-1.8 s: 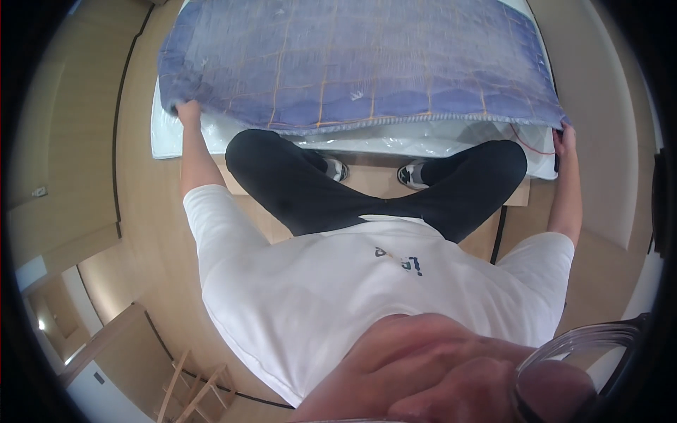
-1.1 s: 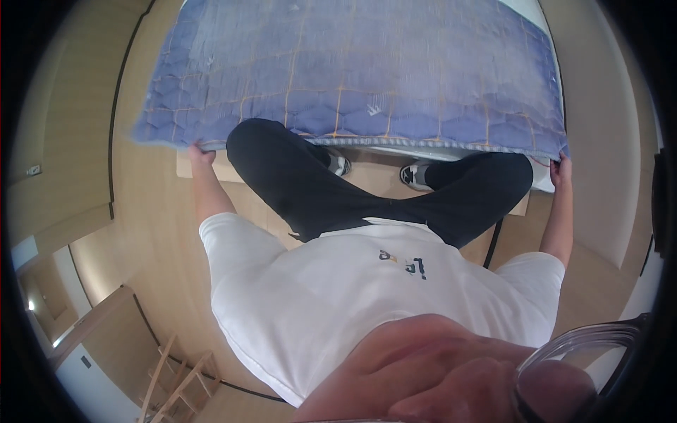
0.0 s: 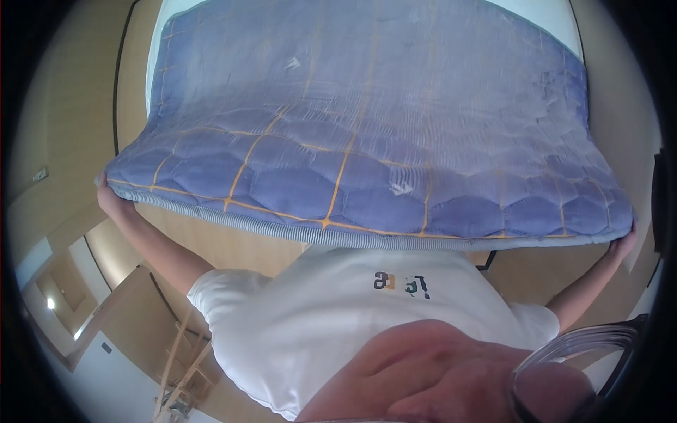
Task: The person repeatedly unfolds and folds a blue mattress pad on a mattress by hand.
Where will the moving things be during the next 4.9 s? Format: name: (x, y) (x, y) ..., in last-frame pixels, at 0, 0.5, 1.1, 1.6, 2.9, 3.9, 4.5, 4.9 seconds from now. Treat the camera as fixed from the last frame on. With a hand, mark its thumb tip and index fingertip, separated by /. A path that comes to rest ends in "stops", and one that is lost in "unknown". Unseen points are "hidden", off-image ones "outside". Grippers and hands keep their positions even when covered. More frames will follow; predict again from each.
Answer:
blue quilted mattress pad: (368, 116) (462, 145) (387, 197) (287, 176) (412, 196) (405, 246) (321, 196) (338, 164)
left hand: (106, 173)/(112, 164) (67, 164)/(73, 156) (227, 141)/(211, 115) (205, 165)/(199, 143) (322, 246)/(332, 233) (286, 224)/(279, 188) (289, 223)/(279, 191) unknown
right hand: (632, 220)/(628, 208) (633, 149)/(626, 151) (492, 170)/(516, 148) (325, 175)/(344, 143) (519, 182)/(524, 169) (593, 269)/(594, 253) (325, 250)/(328, 226) (506, 203)/(519, 200)

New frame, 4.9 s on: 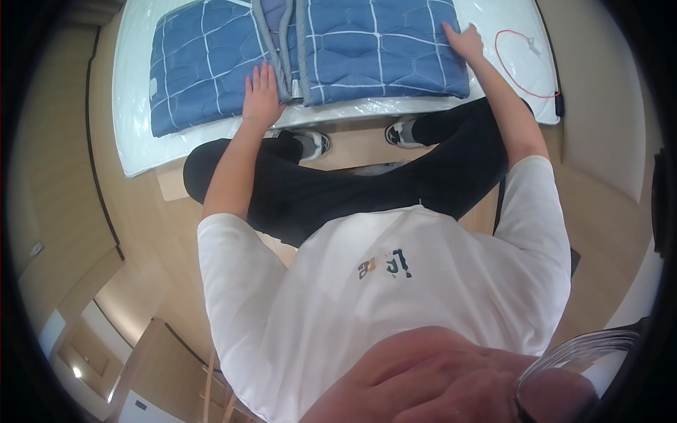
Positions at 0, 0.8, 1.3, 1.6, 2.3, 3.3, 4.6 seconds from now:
blue quilted mattress pad: (312, 51) (427, 41) (367, 35) (364, 42) (369, 36) (371, 47) (371, 47)
right hand: (444, 26)/(458, 29) outside outside (259, 13)/outside (443, 54)/(452, 39) (473, 13)/(452, 16) (467, 46)/(453, 60)

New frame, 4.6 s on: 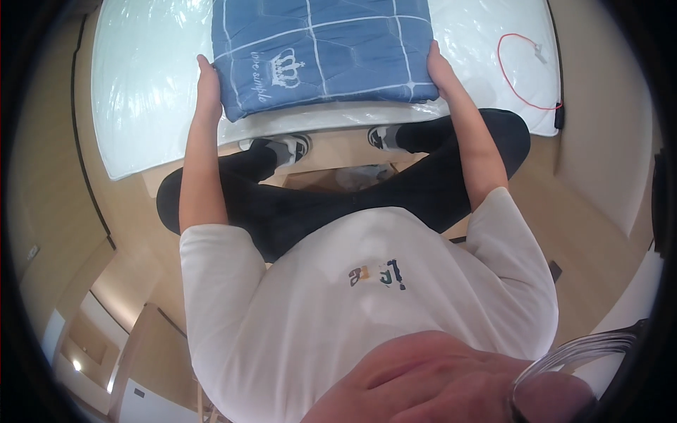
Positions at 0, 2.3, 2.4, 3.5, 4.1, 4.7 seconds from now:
blue quilted mattress pad: (325, 51) (321, 49) (319, 48) (391, 34) (306, 38) (270, 51)
left hand: (204, 56)/(227, 61) (218, 60)/(228, 68) (216, 62)/(225, 69) (339, 92)/(323, 50) (97, 67)/(96, 77) (164, 102)/(167, 111)

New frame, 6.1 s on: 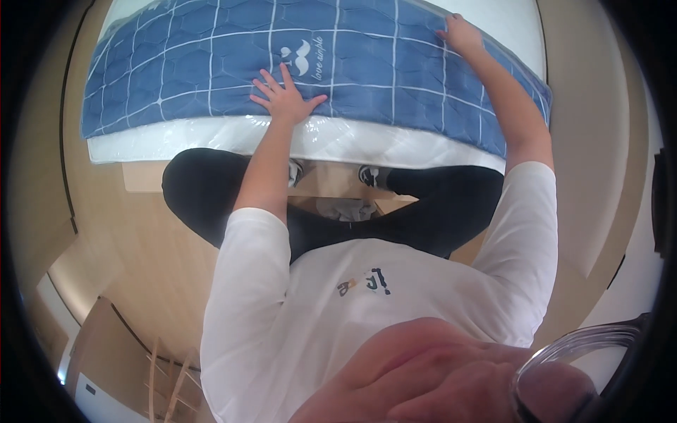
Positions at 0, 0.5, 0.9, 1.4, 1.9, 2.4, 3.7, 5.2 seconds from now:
blue quilted mattress pad: (323, 61) (326, 60) (374, 88) (367, 78) (347, 125) (502, 8) (380, 87) (305, 119)
left hand: (323, 99)/(278, 66) (328, 95)/(285, 60) (163, 43)/(165, 56) (130, 122)/(130, 112) (136, 215)/(143, 199) unknown
right hand: (437, 31)/(448, 23) (431, 38)/(448, 30) (527, 160)/(528, 156) (537, 135)/(528, 130) (512, 224)/(508, 215) (638, 146)/(635, 134) (554, 167)/(550, 162) (348, 122)/(359, 96)

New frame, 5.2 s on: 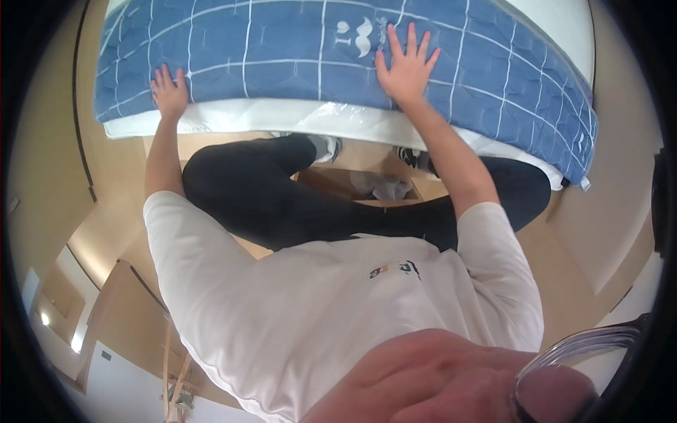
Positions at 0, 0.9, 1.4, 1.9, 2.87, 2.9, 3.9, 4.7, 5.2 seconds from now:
blue quilted mattress pad: (338, 53) (330, 64) (414, 80) (437, 76) (372, 63) (371, 65) (377, 55) (402, 60) (383, 48)
left hand: (186, 68)/(168, 61) (99, 64)/(92, 66) (338, 127)/(337, 104) (319, 109)/(340, 77) (321, 95)/(341, 65) (320, 93)/(340, 66) (339, 94)/(350, 64) (457, 134)/(462, 116) (439, 140)/(446, 128)
right hand: (383, 54)/(393, 29) (389, 57)/(400, 32) (533, 114)/(537, 109) (578, 176)/(570, 169) (400, 117)/(389, 94) (401, 118)/(388, 94) (540, 102)/(534, 101) (306, 8)/outside (327, 44)/(330, 33)

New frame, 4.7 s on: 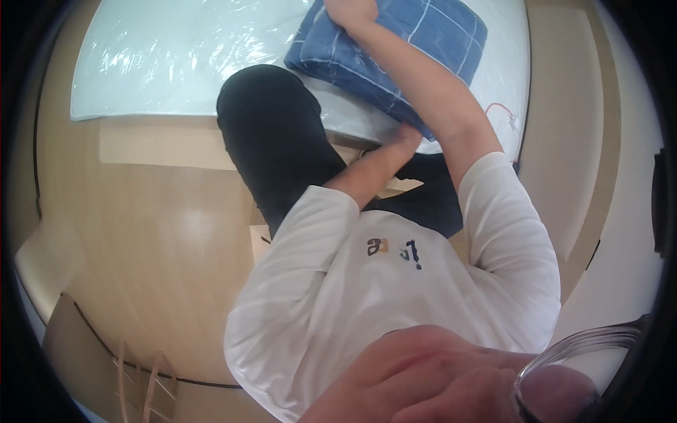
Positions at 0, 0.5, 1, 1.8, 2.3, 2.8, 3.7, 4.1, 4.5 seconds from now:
blue quilted mattress pad: (389, 55) (378, 42) (370, 50) (397, 68) (372, 69) (374, 66) (367, 72) stops
left hand: (425, 125)/(426, 111) (409, 132)/(413, 122) (383, 83)/(383, 75) outside/(309, 11) (288, 5)/(275, 20) (294, 9)/(271, 23) (280, 9)/(282, 26) (276, 22)/(273, 41) (287, 28)/(272, 53)
right hand: outside (359, 18)/(357, 14) (452, 88)/(438, 88) (483, 68)/(467, 64) (453, 65)/(455, 65) (448, 62)/(453, 62) (446, 73)/(428, 75) (440, 84)/(425, 90) (440, 82)/(427, 93)

